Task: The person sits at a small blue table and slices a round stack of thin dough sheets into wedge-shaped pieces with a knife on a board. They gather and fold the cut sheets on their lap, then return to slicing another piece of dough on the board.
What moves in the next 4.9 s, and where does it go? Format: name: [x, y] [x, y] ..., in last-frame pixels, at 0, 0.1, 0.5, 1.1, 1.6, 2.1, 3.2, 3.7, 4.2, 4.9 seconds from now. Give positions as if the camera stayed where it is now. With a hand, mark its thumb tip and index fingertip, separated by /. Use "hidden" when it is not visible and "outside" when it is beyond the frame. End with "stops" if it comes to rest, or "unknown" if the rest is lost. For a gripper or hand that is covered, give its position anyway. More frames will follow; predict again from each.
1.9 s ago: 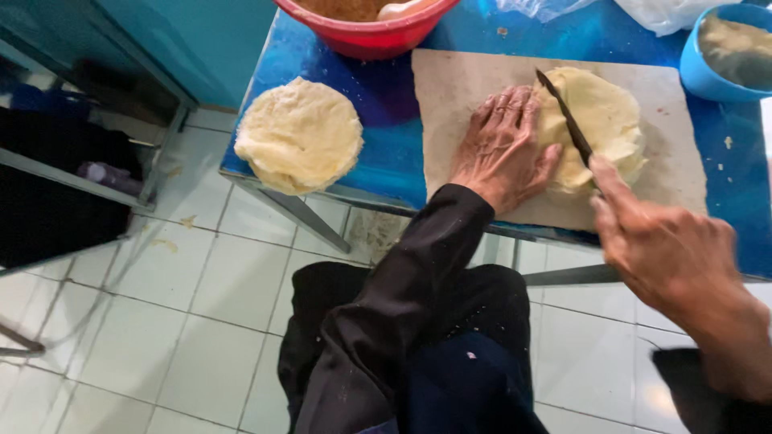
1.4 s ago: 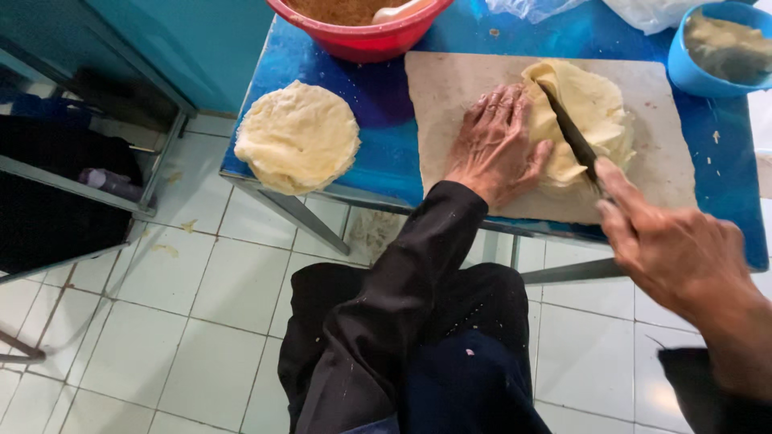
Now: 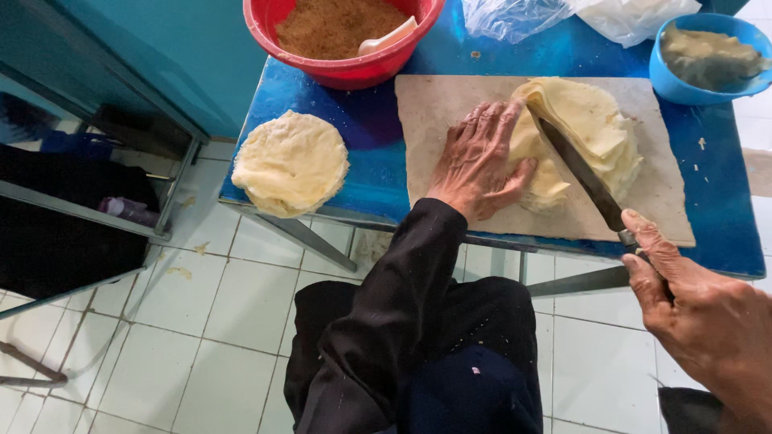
knife with dark handle: [607, 207] [597, 199] [582, 158] [578, 171] [576, 168] [589, 174] [585, 172] [582, 159] [578, 161] [632, 253]
right hand: [625, 262]/[631, 207] [617, 252]/[620, 200] [601, 200]/[596, 155] [601, 225]/[597, 177] [601, 229]/[595, 182] [610, 224]/[611, 173] [604, 217]/[598, 168] [603, 207]/[602, 165] [596, 205]/[595, 156] [658, 324]/[666, 275]

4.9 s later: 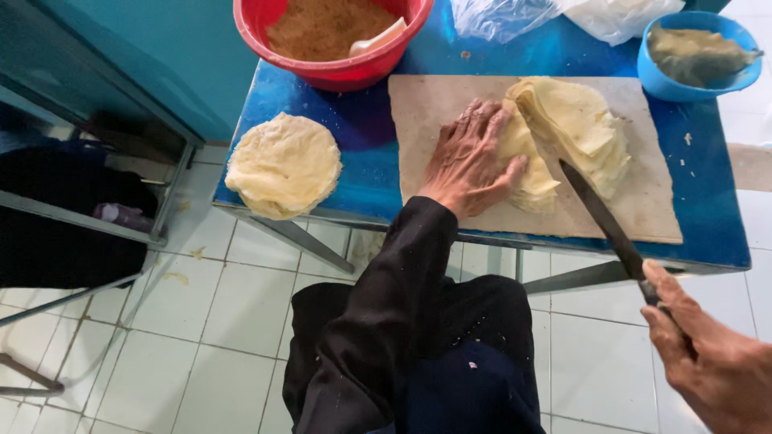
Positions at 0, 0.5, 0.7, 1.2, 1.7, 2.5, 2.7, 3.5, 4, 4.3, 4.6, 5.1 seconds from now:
knife with dark handle: [624, 250] [627, 279] [625, 276] [626, 277] [629, 259] [562, 179] [565, 183] [536, 151] [657, 201] [646, 278] [572, 279] [585, 287]
cut stack of dough sheets: [523, 162] [505, 153] [498, 150] [501, 154] [501, 150] [474, 158] [473, 157] [432, 160] [478, 217] [466, 302] [461, 302] [483, 340]
left hand: [525, 161]/[504, 109] [496, 137]/[468, 111] [494, 136]/[460, 108] [497, 137]/[474, 95] [493, 134]/[474, 90] [466, 140]/[463, 100] [467, 138]/[467, 101] [431, 143]/[437, 102] [449, 212]/[466, 167] [436, 288]/[455, 248] [443, 293]/[450, 250] [461, 340]/[471, 301]
right hand: [650, 318]/[656, 270] [631, 336]/[651, 301] [624, 332]/[644, 295] [621, 332]/[648, 295] [640, 314]/[657, 271] [583, 231]/[584, 185] [583, 227]/[582, 180] [553, 201]/[551, 158] [558, 258]/[560, 262] [546, 314]/[540, 312] [478, 352]/[505, 331] [521, 351]/[535, 338]

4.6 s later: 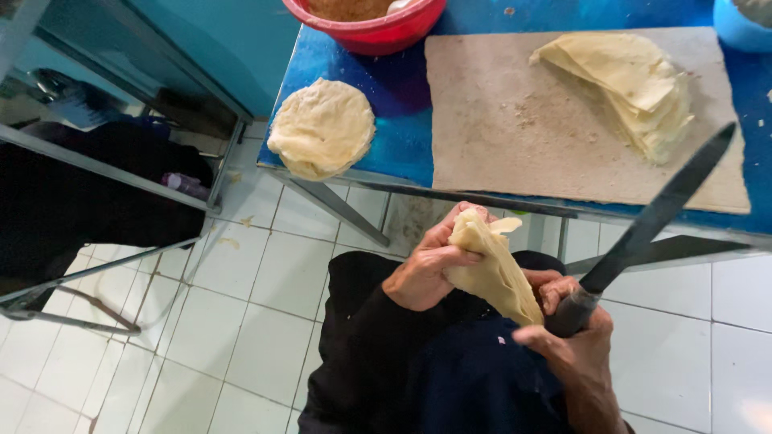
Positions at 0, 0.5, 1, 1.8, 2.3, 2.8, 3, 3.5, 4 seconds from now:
knife with dark handle: [621, 253] [638, 265] [688, 177] outside [635, 6] outside [602, 2] [669, 117] [602, 190]
cut stack of dough sheets: [495, 268] [518, 310] [551, 287] [533, 127] [543, 145] [533, 125] [535, 123] [530, 120] [527, 125]
left hand: [478, 261]/[487, 219] [495, 310]/[509, 274] [511, 283]/[509, 262] [508, 134]/[490, 126] [530, 167]/[524, 141] [518, 131]/[503, 110] [514, 129]/[501, 109] [513, 125]/[505, 106] [507, 140]/[499, 105]
right hand: [512, 322]/[543, 304] [560, 327]/[576, 316] [602, 266]/[628, 270] [568, 94]/[594, 80] [578, 123]/[602, 98] [566, 90]/[591, 79] [572, 86]/[603, 76] [659, 182]/[653, 167] [617, 248]/[625, 190]

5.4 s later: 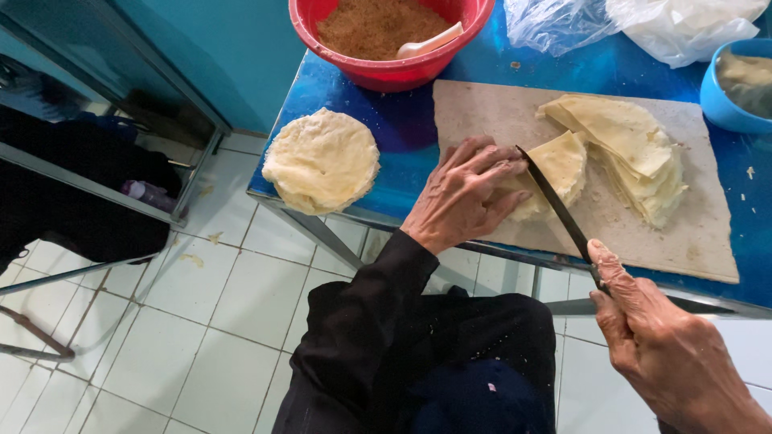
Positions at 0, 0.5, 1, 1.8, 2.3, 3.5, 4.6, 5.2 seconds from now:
knife with dark handle: [579, 239] [595, 240] [584, 237] [587, 235] [574, 222] [571, 220] [652, 330] [634, 366]
cut stack of dough sheets: [539, 177] [539, 177] [539, 177] [539, 177] [539, 177] [539, 177] [539, 177] [525, 184]
left hand: [517, 198]/[521, 167] [519, 199]/[523, 184] [517, 198]/[526, 179] [524, 204]/[528, 181] [526, 202]/[533, 182] [530, 199]/[534, 179] [529, 193]/[532, 157] [515, 181]/[501, 151]
right hand: [592, 304]/[600, 249] [612, 298]/[616, 238] [601, 298]/[600, 236] [607, 300]/[602, 245] [598, 290]/[593, 229] [592, 283]/[591, 223] [679, 406]/[666, 352] [646, 407]/[659, 371]

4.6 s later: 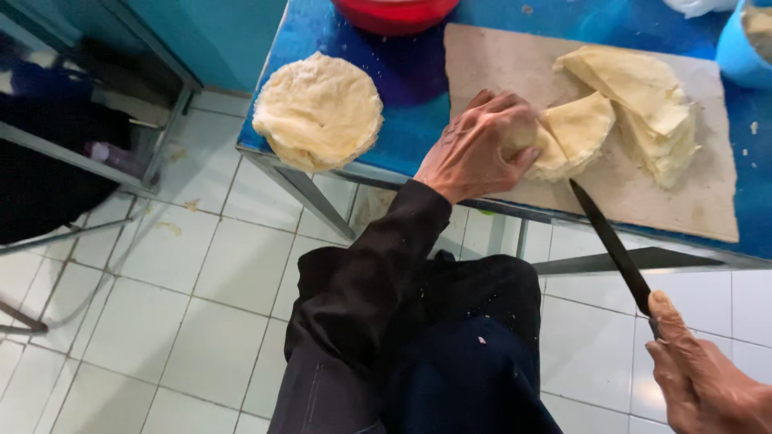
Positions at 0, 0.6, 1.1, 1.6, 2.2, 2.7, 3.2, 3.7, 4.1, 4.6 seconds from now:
knife with dark handle: [637, 287] [621, 325] [593, 329] [620, 286] [585, 230] [589, 306] [583, 314] [586, 320] [588, 324] [660, 304]
cut stack of dough sheets: [537, 147] [532, 140] [545, 135] [506, 146] [486, 153] [587, 99] [561, 116] [567, 117] [456, 80] [406, 95]
wedge-shaped stack of dough sheets: [581, 128] [581, 128] [581, 128] [581, 128] [581, 128] [581, 128] [556, 144] [563, 140] [456, 107] [405, 114]
left hand: [531, 152]/[536, 113] [515, 140]/[502, 107] [524, 129]/[517, 99] [494, 134]/[492, 114] [469, 141]/[470, 116] [569, 88]/[551, 66] [548, 106]/[530, 61] [564, 112]/[551, 77] [446, 71]/[439, 36] [528, 221]/[530, 181]
right hand: [656, 355]/[649, 306] [622, 356]/[635, 324] [589, 364]/[599, 334] [614, 336]/[619, 289] [586, 293]/[590, 236] [596, 346]/[601, 308] [591, 346]/[597, 318] unknown

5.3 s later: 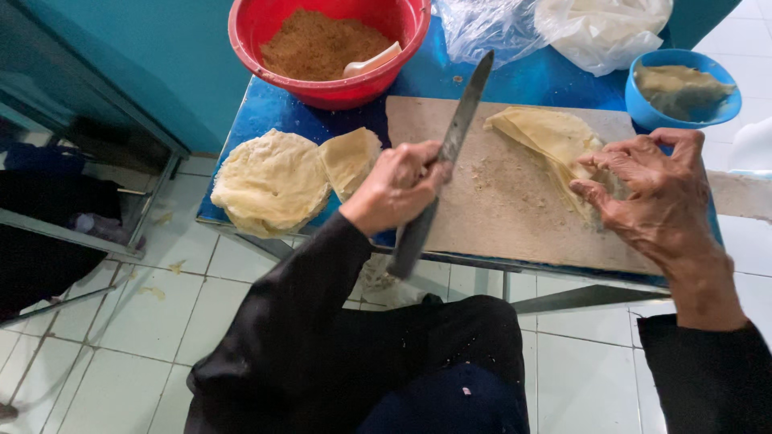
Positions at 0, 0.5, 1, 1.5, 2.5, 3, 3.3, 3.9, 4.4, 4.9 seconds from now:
knife with dark handle: [443, 165] [408, 144] [395, 152] stops
half-round stack of dough sheets: [561, 151] [576, 158] [582, 163] [575, 160] [592, 161] [587, 155] [594, 143] [463, 337] [472, 381] [466, 387]
left hand: [443, 168]/[437, 179] [467, 176]/[472, 134] [546, 196]/[550, 150] [539, 193]/[542, 143] [544, 194]/[555, 160] [548, 191]/[547, 149] [532, 224]/[551, 203] [461, 339]/[492, 328] [479, 402]/[500, 352] [462, 406]/[501, 364]
right hand: [580, 187]/[591, 161] [625, 139]/[630, 148] [664, 148]/[662, 141] [616, 206]/[609, 190] [600, 172]/[632, 167] [594, 167]/[621, 137] [601, 168]/[626, 128] [502, 400]/[491, 369] [549, 380]/[546, 359] outside/[513, 420]

